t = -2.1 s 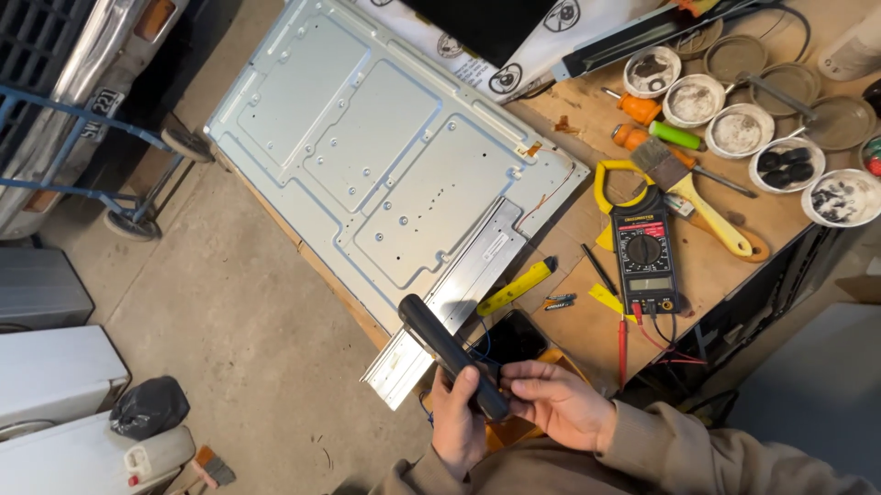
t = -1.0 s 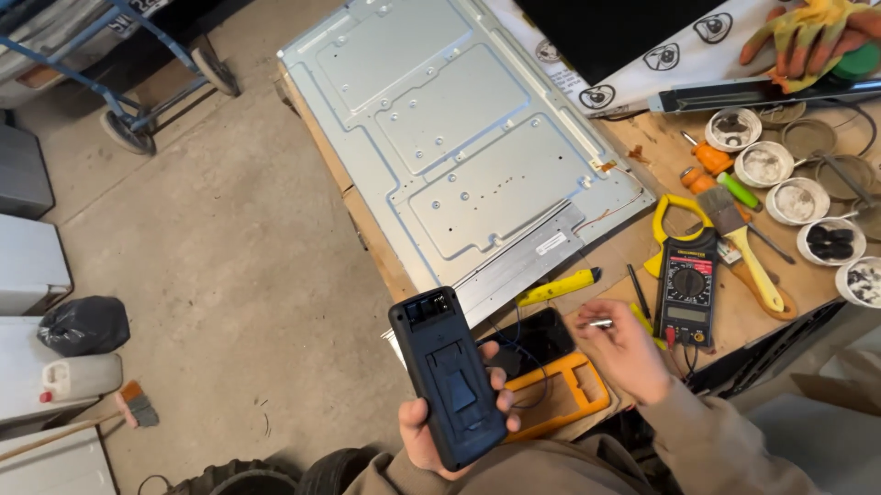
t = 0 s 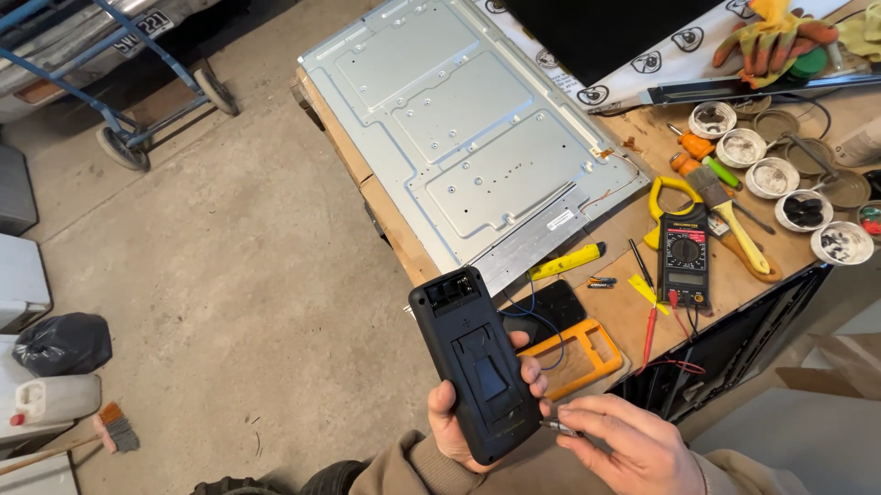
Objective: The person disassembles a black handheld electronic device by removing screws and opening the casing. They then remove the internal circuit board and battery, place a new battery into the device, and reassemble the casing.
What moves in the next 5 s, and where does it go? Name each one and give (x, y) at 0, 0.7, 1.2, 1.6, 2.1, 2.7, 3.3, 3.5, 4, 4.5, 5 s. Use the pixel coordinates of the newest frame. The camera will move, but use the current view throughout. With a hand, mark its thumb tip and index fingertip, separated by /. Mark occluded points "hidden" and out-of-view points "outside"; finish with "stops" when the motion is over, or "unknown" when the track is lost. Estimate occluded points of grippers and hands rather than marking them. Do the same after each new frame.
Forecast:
black multimeter body with green circuit board: (474, 363) (559, 283) (601, 238) (578, 234) (547, 242) (509, 326) (491, 380) (505, 385) (518, 385) (525, 381) (518, 380)
black plastic back cover: (478, 364) (569, 283) (617, 241) (588, 233) (557, 239) (514, 328) (495, 381) (510, 386) (535, 386) (541, 380) (548, 374)
small metal screwdriver: (560, 428) hidden hidden hidden hidden hidden (615, 302) (622, 302) (615, 297) stops
left hand: (442, 382)/(520, 335) (588, 285)/(566, 278) (641, 249)/(600, 242) (611, 236)/(582, 236) (570, 247)/(557, 234) (497, 344)/(531, 295) (468, 399)/(512, 347) (463, 391)/(529, 361) (514, 404)/(535, 353) (528, 421)/(541, 340) (519, 407)/(537, 345)
right hand: (566, 441)/(571, 414) (586, 321)/(581, 295) (582, 309)/(567, 279) (574, 293)/(565, 292) (581, 286)/(574, 279) (588, 296)/(585, 282) (624, 307)/(628, 302) (615, 310)/(622, 298) (559, 433)/(563, 349) (537, 446)/(552, 338) (539, 437)/(558, 330)

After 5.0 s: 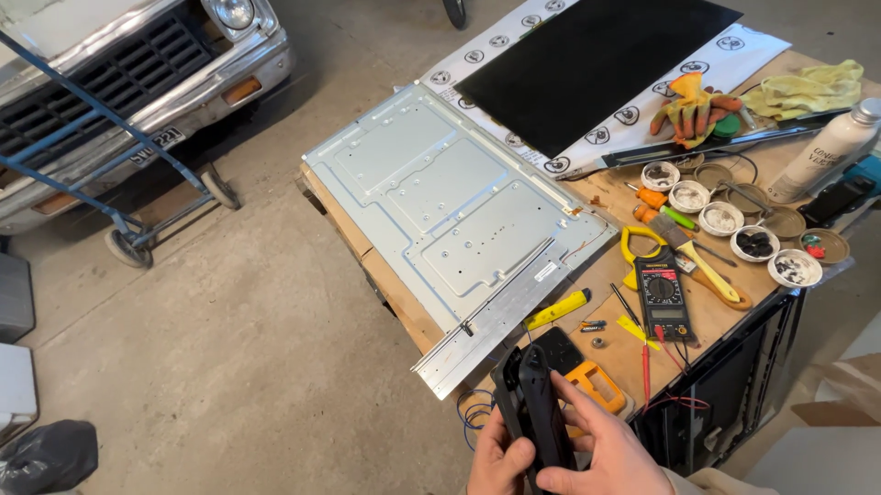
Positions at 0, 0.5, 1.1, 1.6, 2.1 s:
black multimeter body with green circuit board: (520, 421) (518, 433) (530, 460) (536, 451) (538, 454)
black plastic back cover: (546, 414) (602, 426) (631, 442) (642, 434) (652, 440)
left hand: (524, 443)/(533, 389) (473, 411)/(553, 398) (471, 430)/(570, 426) (475, 412)/(574, 411) (474, 414)/(576, 408)
right hand: (546, 473)/(550, 373) (629, 462)/(584, 387) (674, 434)/(594, 412) (692, 431)/(605, 408) (707, 440)/(618, 421)

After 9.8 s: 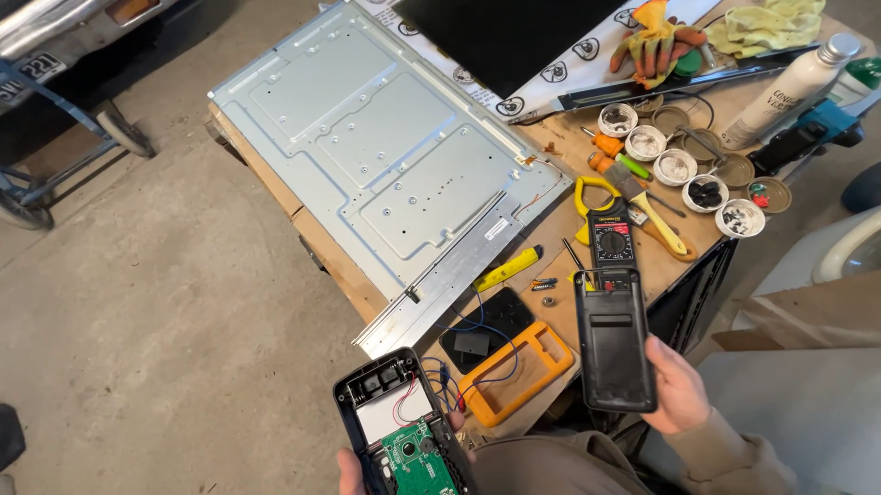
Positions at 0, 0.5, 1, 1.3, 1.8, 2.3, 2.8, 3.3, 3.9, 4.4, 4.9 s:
black multimeter body with green circuit board: (403, 437) (412, 434) (410, 441) (411, 445) (456, 443) (488, 461) (514, 460) (520, 450) stops
black plastic back cover: (614, 340) (602, 344) (574, 369) (535, 393) (478, 352) stops
left hand: (332, 440)/(399, 376) (345, 437)/(408, 376) (342, 447)/(396, 387) (340, 448)/(415, 388) (385, 424)/(467, 384) (422, 429)/(509, 403) (447, 438)/(518, 407) (443, 448)/(519, 409) (447, 442)/(525, 412) (452, 439)/(524, 414) (450, 433)/(513, 406)
right hand: (654, 337)/(613, 330) (615, 364)/(599, 353) (574, 397)/(569, 395) (542, 406)/(540, 403) (533, 400)/(529, 404) (578, 400)/(564, 390) (568, 464)/(545, 348) (564, 461)/(554, 352) (559, 449)/(556, 348) stops

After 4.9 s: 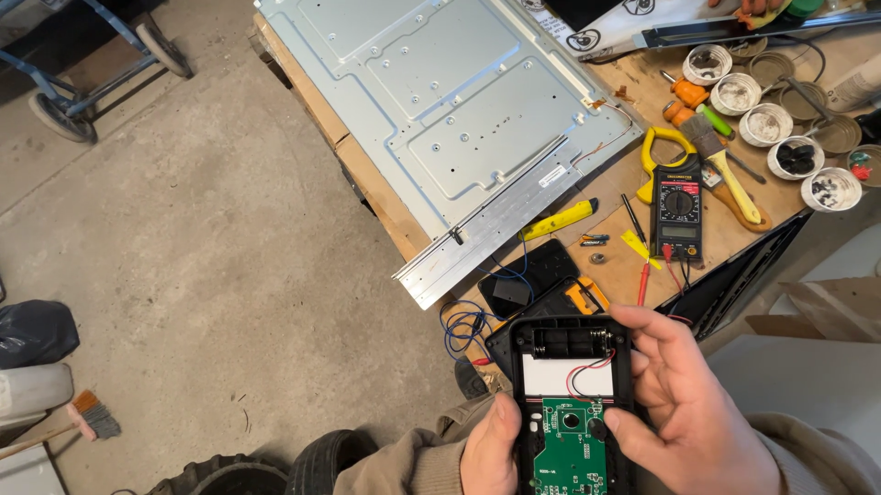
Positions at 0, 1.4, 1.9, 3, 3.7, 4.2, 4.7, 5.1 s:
black multimeter body with green circuit board: (573, 415) (555, 378) (542, 372) (548, 361) (546, 359) (549, 360) (556, 368) (558, 370)
left hand: (495, 393)/(562, 372) (461, 354)/(547, 346) (449, 346)/(534, 325) (519, 457)/(514, 321) (522, 455)/(511, 316) (526, 453)/(520, 321) (526, 475)/(525, 321) (529, 477)/(528, 329)
right hand: (610, 418)/(616, 311) (656, 407)/(625, 370) (623, 485)/(615, 359) (613, 459)/(622, 354) (610, 464)/(620, 355) (612, 466)/(622, 353) (625, 479)/(640, 363) (649, 471)/(645, 365)

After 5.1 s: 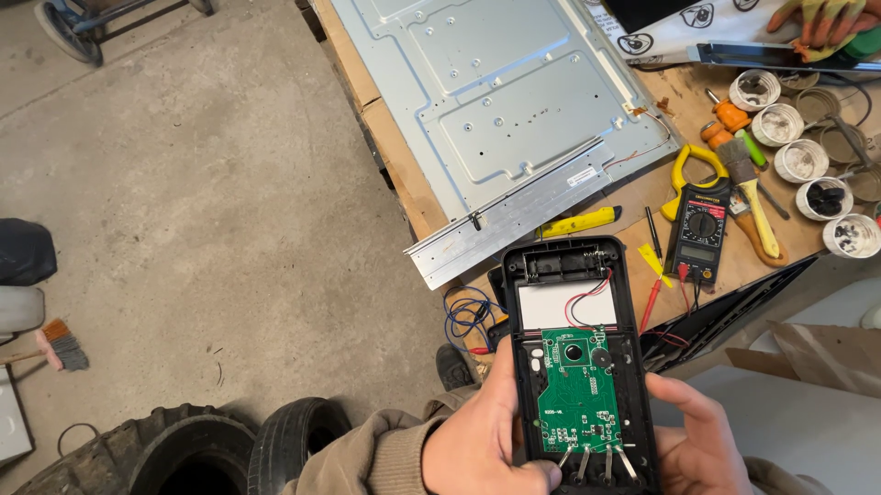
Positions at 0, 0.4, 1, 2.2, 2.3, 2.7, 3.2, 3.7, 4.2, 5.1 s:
black multimeter body with green circuit board: (578, 367) (580, 370) (583, 371) (586, 374) (586, 376) (587, 380) (581, 377) (551, 375) stops
left hand: (547, 469)/(560, 321) (550, 471)/(555, 319) (549, 474)/(561, 325) (533, 451)/(572, 328) (532, 456)/(571, 331) (535, 465)/(570, 336) (547, 458)/(572, 329) (514, 350)/(534, 309) (510, 342)/(532, 308) (505, 375)/(525, 306)
right hand: (653, 480)/(658, 376) (641, 480)/(660, 383) (654, 479)/(666, 383) (654, 475)/(670, 395) (658, 473)/(671, 396) (681, 463)/(676, 400) (665, 455)/(664, 393) (638, 431)/(631, 390) (637, 416)/(633, 389) (630, 407)/(606, 395)

